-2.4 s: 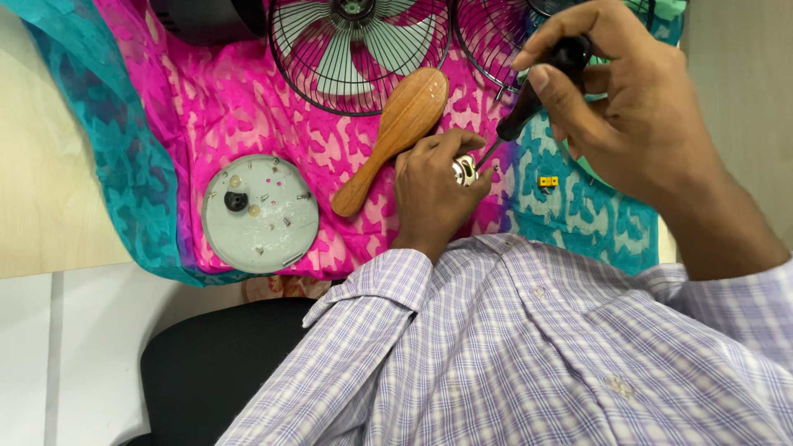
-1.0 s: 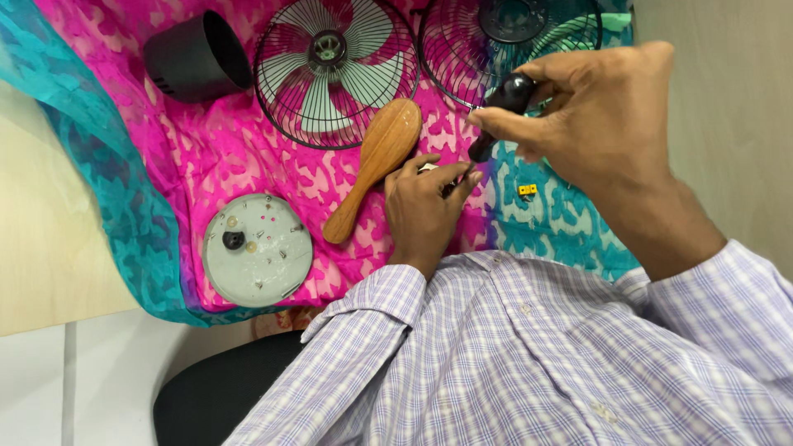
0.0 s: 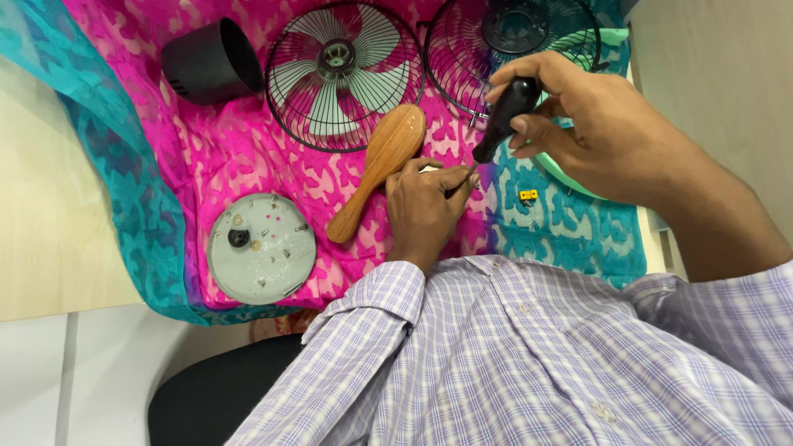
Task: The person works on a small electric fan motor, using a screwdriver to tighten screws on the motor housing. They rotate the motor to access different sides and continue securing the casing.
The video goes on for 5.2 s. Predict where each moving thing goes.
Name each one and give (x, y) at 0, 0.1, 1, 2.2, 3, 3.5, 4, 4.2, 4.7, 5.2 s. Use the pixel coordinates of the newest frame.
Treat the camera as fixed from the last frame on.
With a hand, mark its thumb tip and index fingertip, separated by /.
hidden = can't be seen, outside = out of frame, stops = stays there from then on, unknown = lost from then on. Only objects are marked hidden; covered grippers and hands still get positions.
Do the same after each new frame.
black-handled screwdriver: (492, 138) (495, 144) (489, 163) (481, 164) (481, 157) (494, 156) (493, 159) (484, 162) (483, 155) (500, 151)
left hand: (477, 179)/(469, 173) (477, 180)/(469, 174) (478, 195)/(467, 174) (473, 185)/(461, 178) (469, 189)/(459, 179) (466, 188)/(463, 176) (464, 189)/(458, 185) (464, 186)/(459, 182) (470, 182)/(459, 179) (476, 186)/(463, 181)
right hand: (510, 124)/(503, 90) (512, 128)/(508, 93) (507, 132)/(515, 105) (486, 96)/(519, 109) (486, 105)/(534, 114) (520, 132)/(528, 104) (493, 129)/(510, 96) (505, 152)/(508, 104) (481, 117)/(501, 94) (511, 110)/(547, 89)

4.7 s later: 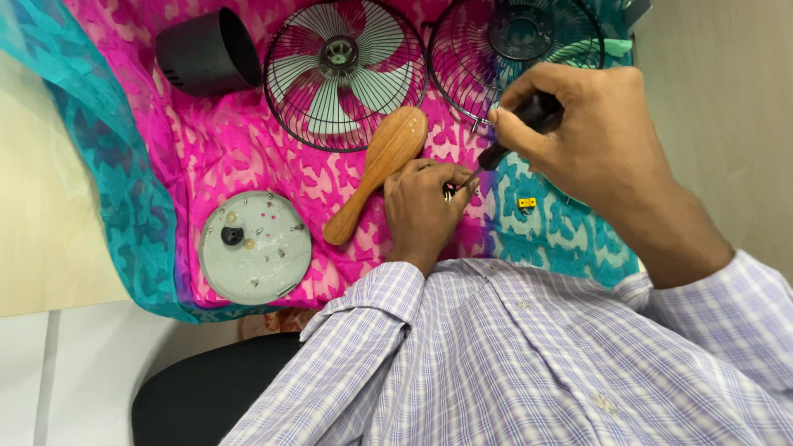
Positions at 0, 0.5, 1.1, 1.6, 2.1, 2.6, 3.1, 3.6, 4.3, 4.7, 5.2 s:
black-handled screwdriver: (499, 150) (515, 149) (504, 160) (499, 156) (555, 128) (584, 131) stops
small metal fan motor: (442, 190) (444, 193) (441, 191) (445, 193) (444, 196) (458, 186) (467, 156) (491, 157) (495, 179) (499, 167) (499, 176)
left hand: (476, 184)/(465, 181) (482, 189)/(469, 183) (476, 187)/(467, 181) (467, 198)/(467, 171) (467, 210)/(459, 175) (493, 209)/(457, 143) (507, 184)/(465, 100) (534, 188)/(487, 98) (535, 209)/(488, 120) (539, 199)/(485, 105) (541, 205)/(492, 113)
right hand: (491, 119)/(511, 98) (519, 114)/(555, 95) (544, 125)/(547, 98) (530, 83)/(546, 88) (537, 167)/(529, 157) (493, 178)/(484, 173) (510, 139)/(496, 131) (536, 133)/(497, 118) (532, 127)/(495, 140) (543, 142)/(502, 124) (539, 135)/(493, 147)

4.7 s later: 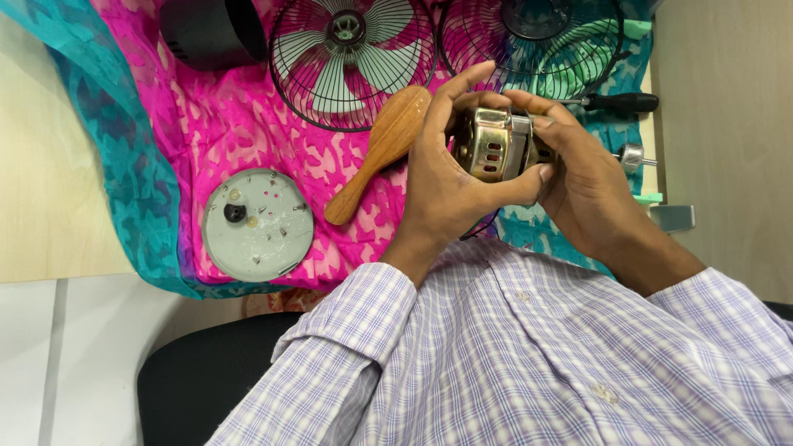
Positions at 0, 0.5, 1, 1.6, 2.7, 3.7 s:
small metal fan motor: (499, 145) (500, 155) (495, 149) (487, 158) (494, 161) (497, 166)
left hand: (540, 179)/(488, 76) (542, 185)/(495, 85) (538, 179)/(487, 82) (525, 178)/(474, 84) (530, 182)/(472, 81) (537, 182)/(483, 91)
right hand: (548, 118)/(505, 100) (544, 111)/(494, 124) (539, 121)/(497, 116) (531, 122)/(489, 133) (534, 131)/(503, 138) (537, 132)/(495, 129)

